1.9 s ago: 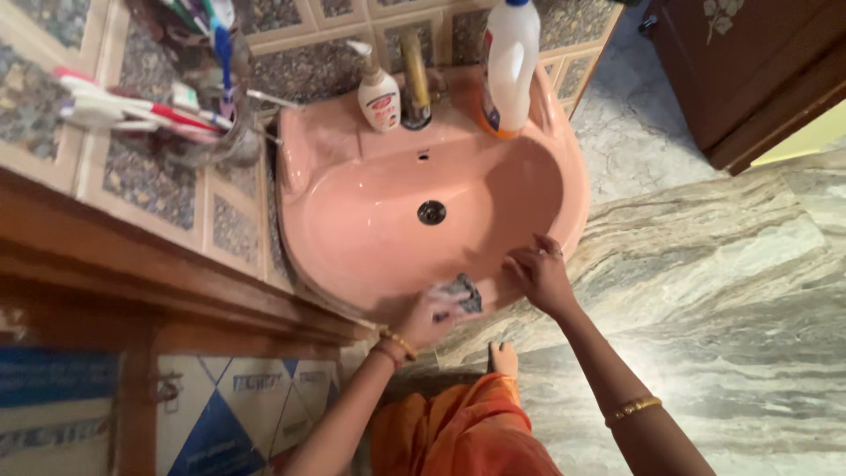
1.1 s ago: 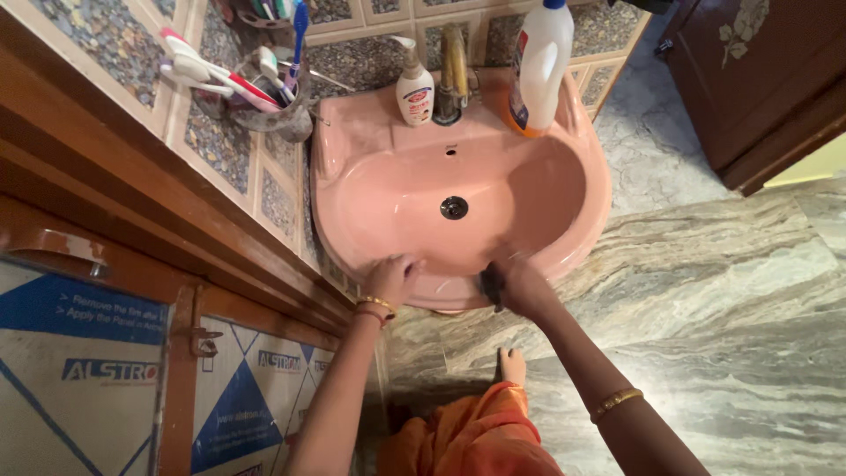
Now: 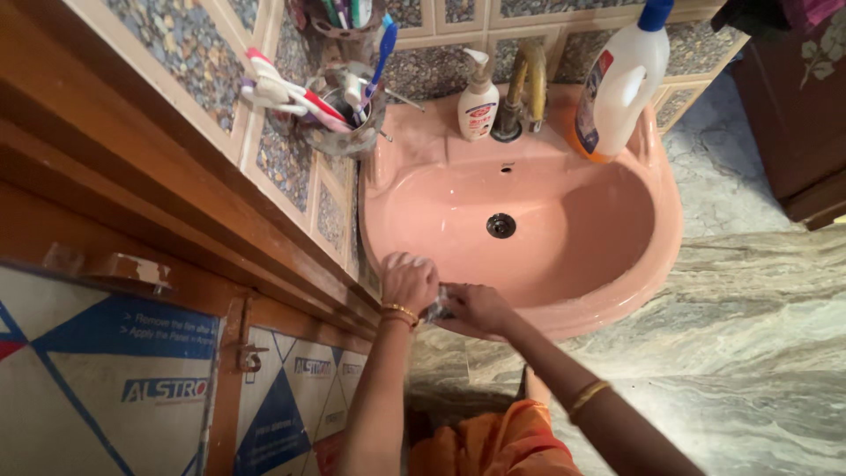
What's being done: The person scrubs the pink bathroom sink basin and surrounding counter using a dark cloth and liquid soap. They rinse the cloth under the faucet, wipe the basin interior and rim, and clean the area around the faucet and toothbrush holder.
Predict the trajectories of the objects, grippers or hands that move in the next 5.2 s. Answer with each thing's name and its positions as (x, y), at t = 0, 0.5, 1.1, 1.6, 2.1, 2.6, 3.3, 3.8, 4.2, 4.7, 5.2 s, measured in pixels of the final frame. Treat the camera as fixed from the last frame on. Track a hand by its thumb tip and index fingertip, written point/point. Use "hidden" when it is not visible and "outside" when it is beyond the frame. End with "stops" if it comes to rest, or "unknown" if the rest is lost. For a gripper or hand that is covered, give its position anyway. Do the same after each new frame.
dark scrubbing cloth: (440, 305) (505, 328) (621, 328) (439, 331) (532, 337) (565, 334) (556, 334) (603, 319) (609, 311) (624, 266) (637, 229)
left hand: (436, 271)/(433, 277) (437, 272)/(431, 277) (443, 273)/(435, 281) (439, 271)/(433, 274) (440, 272)/(435, 278) (440, 273)/(434, 280) (450, 272)/(445, 278) (587, 291)/(575, 294) (600, 293)/(587, 294) (607, 281)/(596, 289) (614, 279)/(601, 287)
right hand: (451, 310)/(448, 290) (497, 344)/(490, 289) (610, 314)/(590, 278) (445, 328)/(448, 286) (530, 334)/(527, 307) (543, 344)/(550, 304) (551, 335)/(539, 296) (602, 321)/(631, 257) (646, 252)/(678, 245) (610, 273)/(670, 276) (629, 210)/(656, 196)

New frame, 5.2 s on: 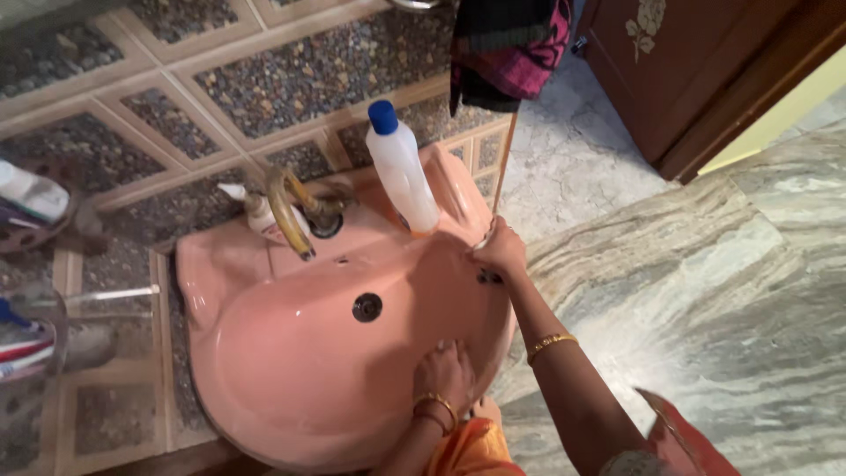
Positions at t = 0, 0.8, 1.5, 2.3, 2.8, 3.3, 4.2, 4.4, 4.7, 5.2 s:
dark scrubbing cloth: (486, 268) (484, 271) (490, 310) (497, 359) (487, 341) (464, 200) (480, 248) (491, 348) (453, 391) (370, 446)
left hand: (463, 350)/(458, 356) (468, 354)/(461, 355) (448, 351)/(437, 337) (496, 317)/(475, 289) (484, 371)/(482, 329) (483, 198)/(464, 185) (519, 275)/(521, 249) (487, 375)/(498, 347) (460, 399)/(448, 355) (384, 463)/(376, 411)
right hand: (472, 254)/(494, 229) (469, 253)/(489, 217) (471, 289)/(467, 269) (482, 314)/(478, 311) (512, 264)/(489, 263) (534, 228)/(514, 223) (540, 274)/(531, 264) (518, 287)/(501, 278) (479, 308)/(471, 307) (435, 366)/(450, 352)

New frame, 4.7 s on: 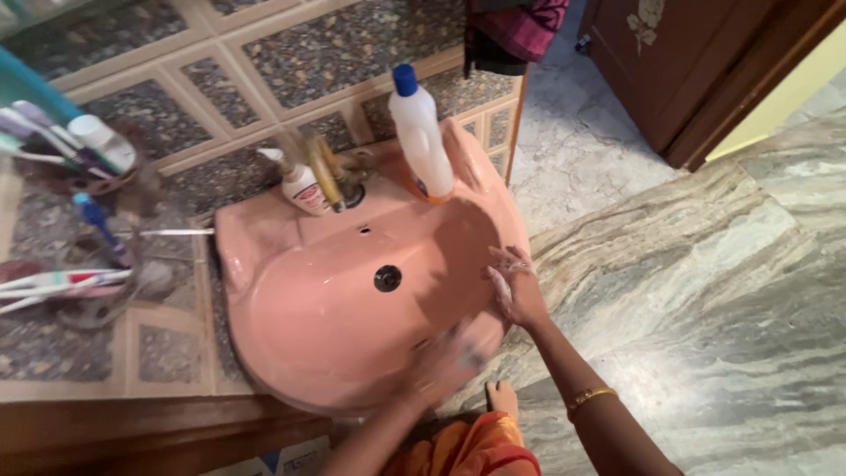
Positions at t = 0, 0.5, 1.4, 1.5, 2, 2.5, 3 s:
dark scrubbing cloth: (469, 354) (393, 401) (294, 395) (351, 408) (226, 337) (238, 350) (229, 332)
left hand: (476, 361)/(463, 322) (406, 415)/(397, 371) (317, 393)/(296, 383) (340, 406)/(314, 393) (265, 341)/(230, 320) (281, 352)/(253, 332) (259, 328)/(237, 301)
right hand: (492, 274)/(484, 276) (452, 329)/(465, 318) (444, 328)/(455, 319) (446, 328)/(457, 318) (437, 343)/(448, 338) (304, 423)/(292, 368) (289, 291)/(280, 258)

